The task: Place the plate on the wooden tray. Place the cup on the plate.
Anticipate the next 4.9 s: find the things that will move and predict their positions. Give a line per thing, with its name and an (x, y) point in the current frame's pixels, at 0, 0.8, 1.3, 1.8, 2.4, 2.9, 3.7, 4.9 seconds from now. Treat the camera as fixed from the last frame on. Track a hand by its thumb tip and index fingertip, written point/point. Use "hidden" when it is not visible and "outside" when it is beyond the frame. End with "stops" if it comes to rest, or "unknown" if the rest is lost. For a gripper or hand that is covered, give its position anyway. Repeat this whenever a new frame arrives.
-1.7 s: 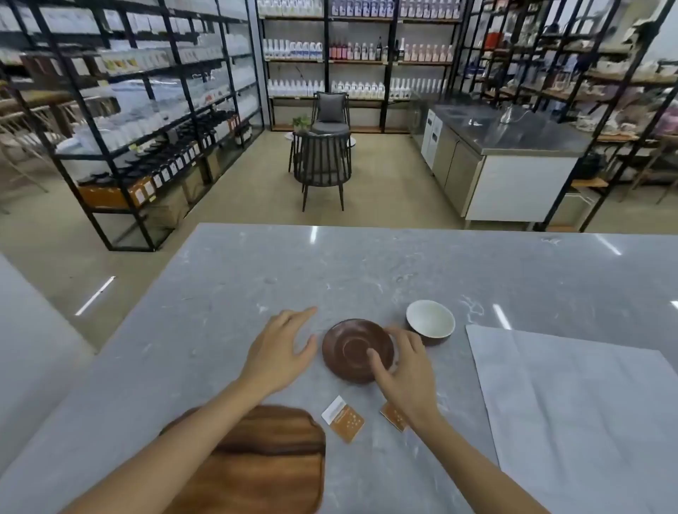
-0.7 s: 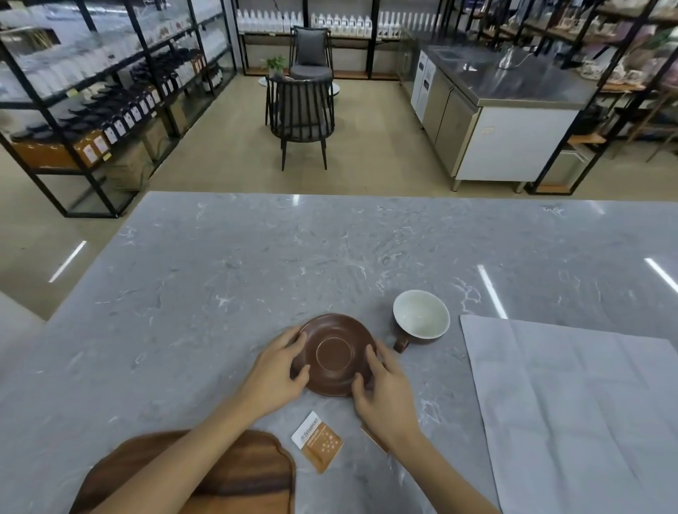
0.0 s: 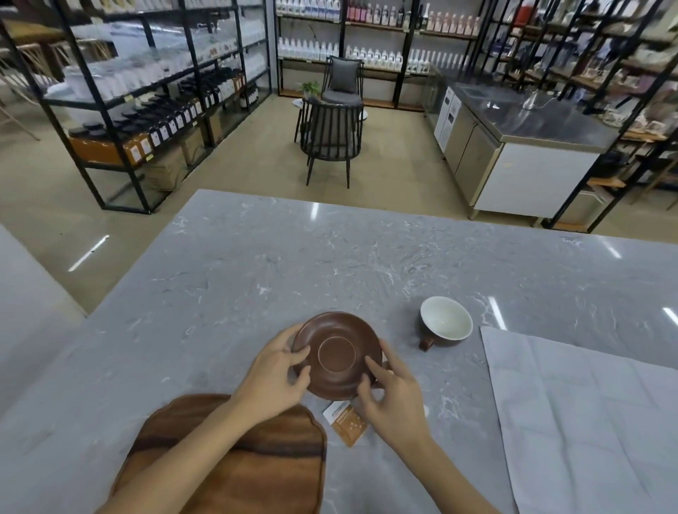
brown saucer plate: (337, 355) (257, 431) (246, 459) (245, 459) (245, 455) (247, 452) (250, 445) (241, 463)
left hand: (309, 368)/(308, 345) (210, 460)/(216, 422) (197, 490)/(206, 448) outside/(202, 452) outside/(201, 450) outside/(200, 449) outside/(198, 443) (358, 366)/(362, 350)
right hand: (364, 383)/(366, 365) (284, 476)/(288, 450) (269, 505)/(272, 476) outside/(251, 495) outside/(242, 502) outside/(241, 502) outside/(244, 491) (440, 389)/(427, 383)

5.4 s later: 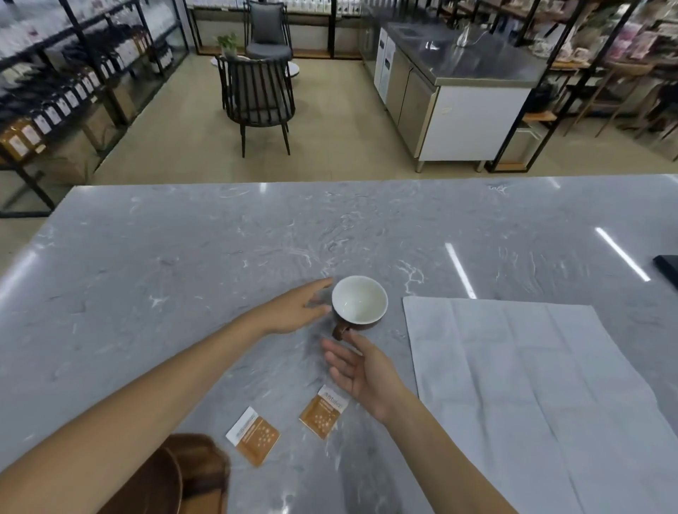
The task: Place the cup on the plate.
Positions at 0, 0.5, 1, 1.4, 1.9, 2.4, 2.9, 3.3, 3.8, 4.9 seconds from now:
brown cup with white interior: (359, 302) (357, 303) (353, 309) (324, 324) (216, 397) (135, 470) outside outside outside (107, 504)
left hand: (329, 311)/(338, 282) (332, 318)/(349, 282) (334, 324)/(344, 284) (304, 346)/(310, 298) (192, 435)/(187, 362) outside/(98, 439) outside/(63, 476) outside/(47, 489) outside/(35, 502) outside/(46, 491)
right hand: (348, 331)/(335, 334) (337, 331)/(323, 332) (338, 344)/(322, 346) (311, 366)/(294, 371) (210, 455)/(183, 479) outside outside outside outside outside/(131, 476)

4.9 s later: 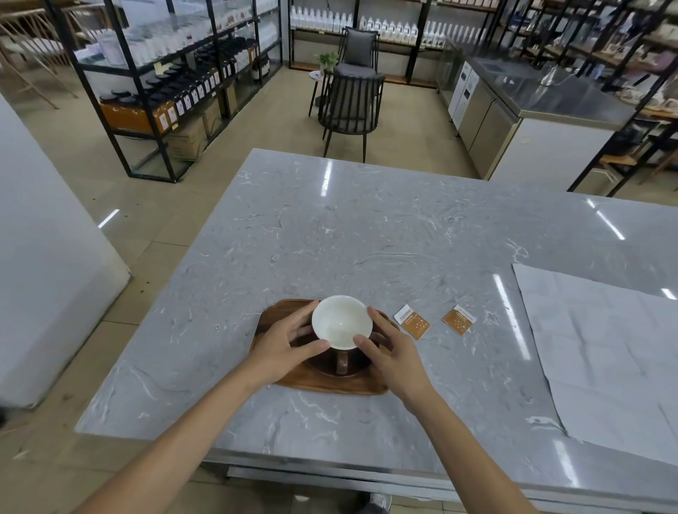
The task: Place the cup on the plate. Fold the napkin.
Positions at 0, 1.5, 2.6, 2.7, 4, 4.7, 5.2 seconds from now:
brown cup with white interior: (342, 324) (301, 312) stops
white cloth napkin: (609, 356) (609, 356) (588, 354) (590, 349) (610, 275) (603, 357) (604, 434)
left hand: (328, 348)/(319, 301) (558, 440)/(565, 428) (564, 418)/(574, 419) (572, 404)/(582, 407) (670, 156)/outside (583, 403)/(618, 408) (567, 398)/(595, 399)
right hand: (354, 337)/(366, 306) (609, 457)/(594, 434) outside outside outside outside outside

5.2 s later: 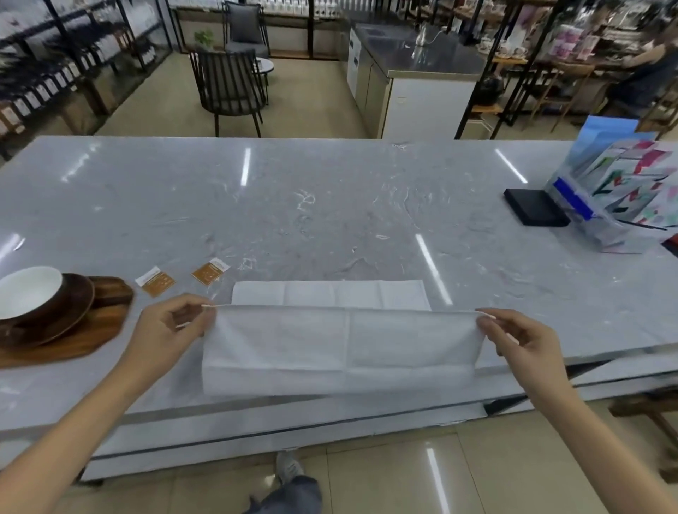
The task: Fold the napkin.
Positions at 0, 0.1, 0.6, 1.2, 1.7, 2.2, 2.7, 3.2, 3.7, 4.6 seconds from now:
white cloth napkin: (344, 344) (342, 338) (335, 326) (334, 327) (330, 287) (327, 229) (330, 219) (325, 211) (330, 205) (348, 288)
left hand: (210, 314)/(217, 309) (216, 301)/(223, 295) (241, 287)/(242, 280) (244, 287)/(247, 284) (240, 253)/(242, 249) (222, 210)/(222, 202) (215, 196)/(217, 186) (217, 190)/(216, 182) (234, 180)/(236, 168) (256, 257)/(259, 253)
right hand: (483, 323)/(479, 314) (472, 301)/(470, 295) (422, 289)/(423, 280) (414, 287)/(416, 284) (418, 244)/(413, 243) (435, 199)/(433, 192) (442, 183)/(440, 181) (432, 180)/(430, 174) (429, 173)/(426, 172) (425, 249)/(425, 251)

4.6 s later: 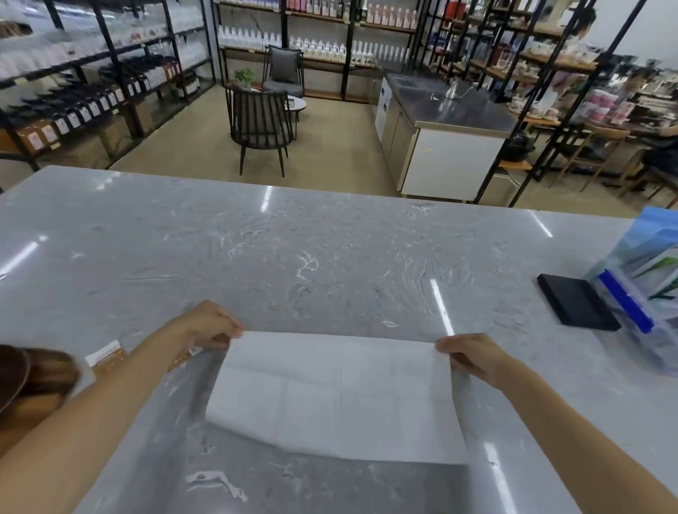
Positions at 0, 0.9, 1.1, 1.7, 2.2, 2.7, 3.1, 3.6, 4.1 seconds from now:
white cloth napkin: (339, 392) (339, 383) (333, 379) (337, 383) (337, 383) (337, 383) (337, 383) (337, 383) (345, 394)
left hand: (233, 343)/(237, 339) (255, 323)/(256, 328) (290, 344)/(288, 330) (279, 370)/(278, 339) (291, 375)/(285, 340) (308, 395)/(305, 359) (263, 379)/(252, 348) (415, 355)/(423, 338) (426, 366)/(438, 351)
right hand: (439, 353)/(439, 354) (430, 345)/(427, 340) (352, 352)/(355, 338) (328, 375)/(342, 345) (415, 390)/(429, 362) (412, 395)/(424, 366) (418, 398)/(432, 369) (446, 436)/(468, 434) (452, 451)/(459, 457)

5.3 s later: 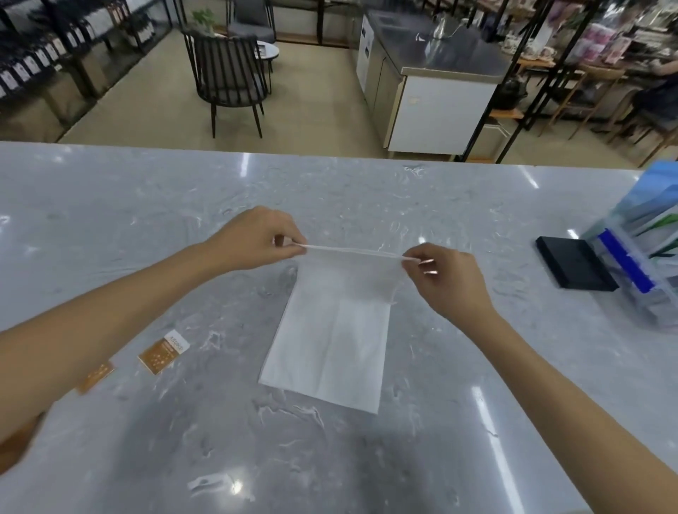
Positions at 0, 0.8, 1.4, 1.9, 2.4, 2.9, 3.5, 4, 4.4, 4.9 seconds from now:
white cloth napkin: (337, 318) (331, 345) (333, 345) (333, 345) (328, 347) (334, 342) (344, 298) (341, 285) (323, 393) (323, 375)
left hand: (301, 250)/(304, 248) (267, 389)/(276, 382) (330, 324)/(330, 298) (314, 314)/(305, 289) (376, 313)/(389, 304) (385, 311)/(388, 300) (323, 242)/(327, 238) (276, 285)/(286, 277) (256, 444)/(268, 436) (263, 362)/(265, 349)
right hand: (409, 261)/(405, 262) (375, 415)/(370, 403) (348, 336)/(357, 310) (375, 353)/(398, 328) (373, 401)/(388, 415) (373, 396)/(390, 393) (407, 310)/(412, 310) (407, 314)/(409, 303) (402, 439)/(401, 428) (371, 339)/(379, 319)

